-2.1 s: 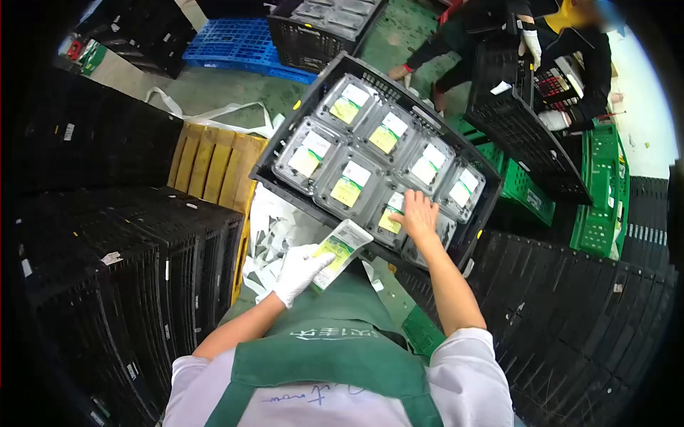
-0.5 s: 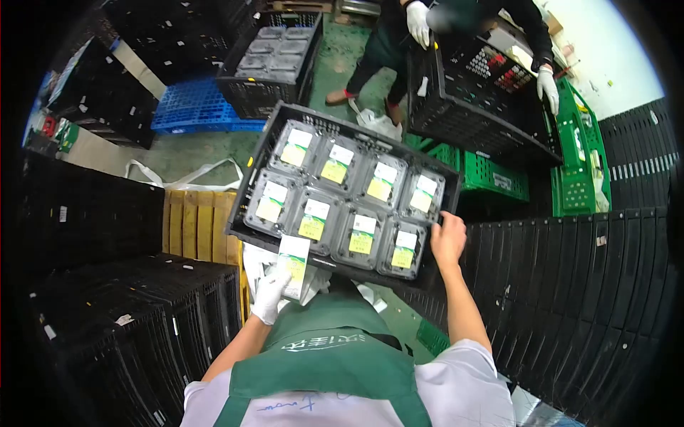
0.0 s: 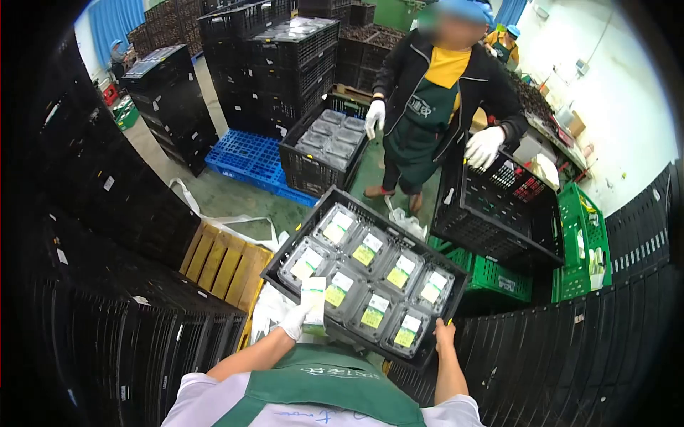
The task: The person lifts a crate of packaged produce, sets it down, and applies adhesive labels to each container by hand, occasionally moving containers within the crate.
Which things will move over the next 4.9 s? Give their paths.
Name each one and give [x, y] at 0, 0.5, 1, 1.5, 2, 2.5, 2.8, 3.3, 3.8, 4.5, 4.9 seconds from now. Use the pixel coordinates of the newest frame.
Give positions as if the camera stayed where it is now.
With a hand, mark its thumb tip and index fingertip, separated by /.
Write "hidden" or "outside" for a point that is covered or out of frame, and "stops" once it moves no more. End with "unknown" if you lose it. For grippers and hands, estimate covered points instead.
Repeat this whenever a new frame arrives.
black crate of labeled containers: [366, 278] [371, 283] [369, 281] [328, 253] [149, 157] hidden hidden hidden hidden hidden hidden
black perforated plastic crate: [500, 208] [500, 208] [500, 208] [500, 208] [507, 213] [499, 210] [456, 221] [396, 287] [394, 288] [400, 286] [400, 282]
strip of adhesive labels: [313, 303] [305, 293] [304, 296] [258, 334] [264, 367] [273, 362] [272, 363] [261, 377] [303, 347] [354, 323] [359, 325]
left hand: [313, 303]/[316, 302] [302, 299]/[304, 292] [300, 300]/[304, 296] [253, 335]/[256, 330] [262, 369]/[265, 366] [274, 365]/[277, 363] [272, 366]/[275, 363] [260, 380]/[264, 376] [301, 356]/[302, 352] [343, 327]/[339, 320] [352, 327]/[347, 323]
right hand: [439, 320]/[438, 323] [441, 323]/[443, 322] [444, 316]/[446, 314] [404, 307]/[400, 297] [527, 239]/[526, 231] [514, 224]/[525, 220] [485, 207]/[500, 197] [399, 313]/[418, 302] [376, 340]/[386, 339] [455, 342]/[474, 334] [457, 336]/[475, 324]

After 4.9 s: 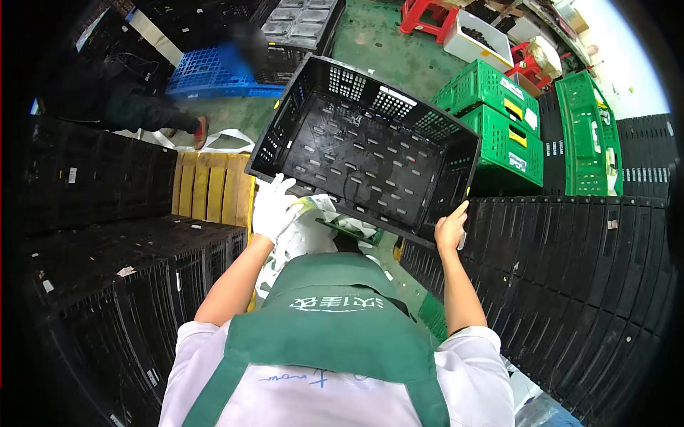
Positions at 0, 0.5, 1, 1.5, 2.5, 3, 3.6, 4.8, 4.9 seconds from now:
black perforated plastic crate: [366, 149] [357, 148] [347, 145] stops
strip of adhesive labels: [310, 205] [297, 214] [256, 226] [234, 255] [207, 265] [244, 273] [314, 235] [294, 242] [308, 260]
left hand: [300, 209]/[295, 205] [285, 228]/[283, 221] [250, 249]/[253, 245] [233, 272]/[238, 263] [212, 280]/[217, 273] [248, 282]/[252, 267] [310, 223]/[315, 209] [307, 255]/[301, 213] [312, 255]/[317, 240]
right hand: [448, 218]/[469, 202] [444, 203]/[466, 186] unknown

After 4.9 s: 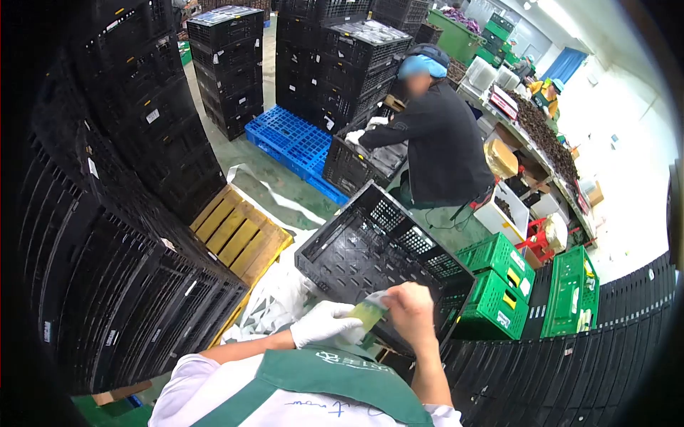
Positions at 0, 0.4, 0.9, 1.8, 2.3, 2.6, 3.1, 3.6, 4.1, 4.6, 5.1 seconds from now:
strip of adhesive labels: [351, 329] [355, 342] [345, 316] [359, 327] [348, 313] [339, 301] [342, 266] [359, 276] [380, 288] [386, 295] [389, 308]
green and white label: [370, 311] [434, 287] [437, 291] [436, 313] [388, 278] [358, 229] stops
left hand: [359, 325]/[361, 319] [361, 333]/[364, 334] [345, 306]/[351, 304] [357, 312]/[362, 306] [345, 305]/[350, 303] [336, 293]/[340, 290] [340, 260]/[340, 262] [354, 284]/[355, 286] [381, 287]/[379, 288] [378, 302]/[377, 305] [399, 305]/[392, 307]
right hand: [388, 299]/[391, 295] [449, 284]/[451, 289] [450, 287]/[453, 291] [454, 306]/[460, 304] [398, 272]/[402, 272] [361, 222]/[369, 220] [347, 260]/[348, 263] [381, 245]/[392, 231] [399, 263]/[400, 266] [407, 277]/[401, 278] [399, 304]/[402, 311]

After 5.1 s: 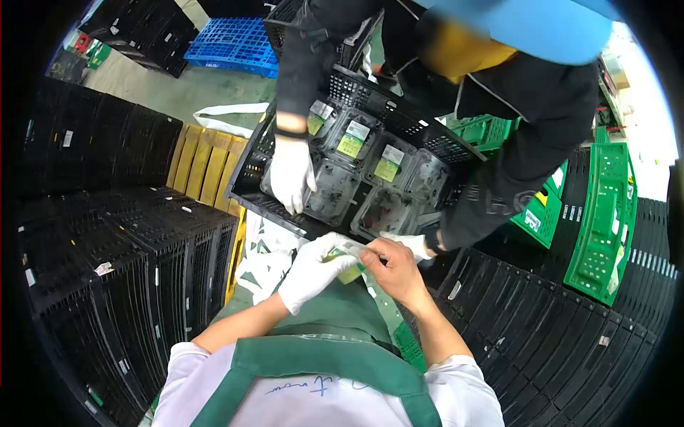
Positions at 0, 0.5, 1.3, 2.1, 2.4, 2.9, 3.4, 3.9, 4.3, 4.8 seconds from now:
strip of adhesive labels: [345, 263] [336, 293] [323, 252] [246, 248] [244, 258] [279, 256] [300, 265] [304, 268] [290, 259] [312, 281]
green and white label: hidden [390, 235] [427, 174] [427, 180] stops
left hand: [358, 259]/[351, 258] [348, 296]/[359, 287] [312, 249]/[313, 249] [240, 263]/[244, 253] [237, 238]/[239, 230] [268, 268]/[270, 270] [297, 260]/[297, 249] [297, 274]/[303, 265] [250, 233]/[240, 198] [312, 271]/[318, 249]
right hand: [360, 254]/[371, 258] [415, 229]/[419, 226] [410, 178]/[429, 160] [274, 177]/[284, 158] [248, 243]/[256, 242] [330, 195]/[339, 175] [312, 240]/[318, 240] [365, 218]/[381, 186] [301, 274]/[298, 265] [322, 273]/[326, 274]

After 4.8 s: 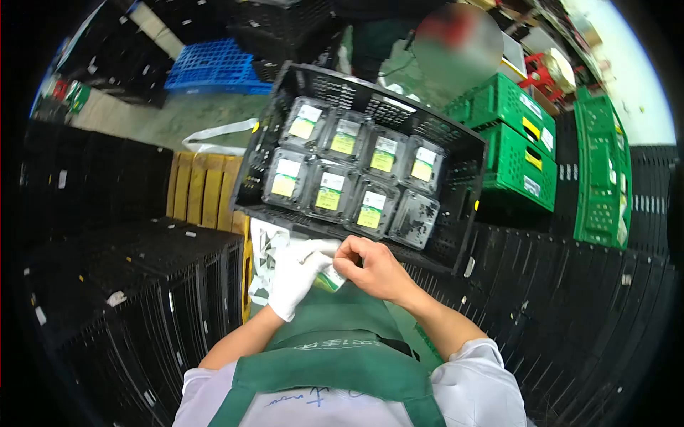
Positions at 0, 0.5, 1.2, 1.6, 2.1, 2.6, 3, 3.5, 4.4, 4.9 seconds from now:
strip of adhesive labels: [330, 272] [343, 255] [352, 265] [358, 279] [352, 270] [315, 266] [240, 287] [142, 334] [273, 249] [306, 267]
left hand: [328, 263]/[331, 241] [348, 250]/[337, 215] [352, 262]/[355, 250] [354, 275]/[351, 269] [354, 270]/[356, 270] [304, 282]/[308, 276] [188, 295]/[161, 245] [60, 320]/[55, 293] [270, 247]/[271, 232] [315, 267]/[312, 254]
right hand: [339, 262]/[343, 262] [346, 267]/[352, 268] [366, 272]/[372, 270] [374, 276]/[377, 272] [424, 225]/[434, 217] [381, 234]/[372, 209] [260, 279]/[272, 272] [259, 338]/[237, 317] [277, 244]/[287, 237] [298, 205]/[300, 203]

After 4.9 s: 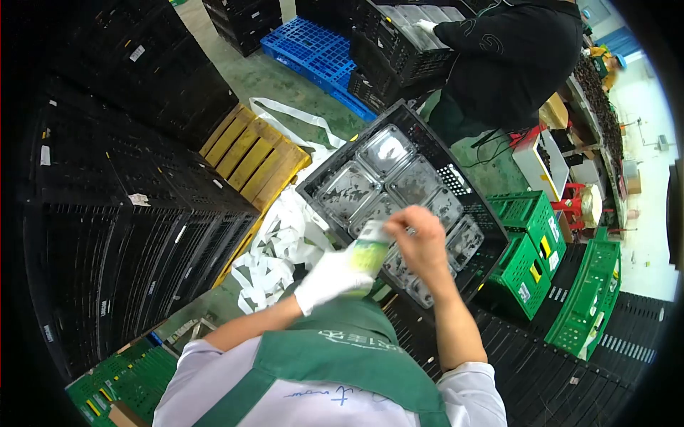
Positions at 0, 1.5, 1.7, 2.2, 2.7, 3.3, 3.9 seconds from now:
strip of adhesive labels: [360, 273] [374, 248] [371, 234] [396, 266] [393, 257] [420, 295] [391, 274]
green and white label: [370, 246] [388, 150] stops
green and white label: hidden hidden hidden [430, 228] [441, 215] stops
left hand: [370, 277]/[368, 266] [369, 259]/[368, 257] [366, 249]/[366, 244] [394, 275]/[392, 272] [387, 271]/[386, 265] [413, 294]/[409, 297] [366, 296]/[370, 268]
right hand: [391, 225]/[393, 225] [414, 183]/[427, 171] [402, 192]/[406, 179] [445, 217]/[447, 219] [418, 242]/[416, 241] [469, 241]/[481, 233] [401, 274]/[400, 268]

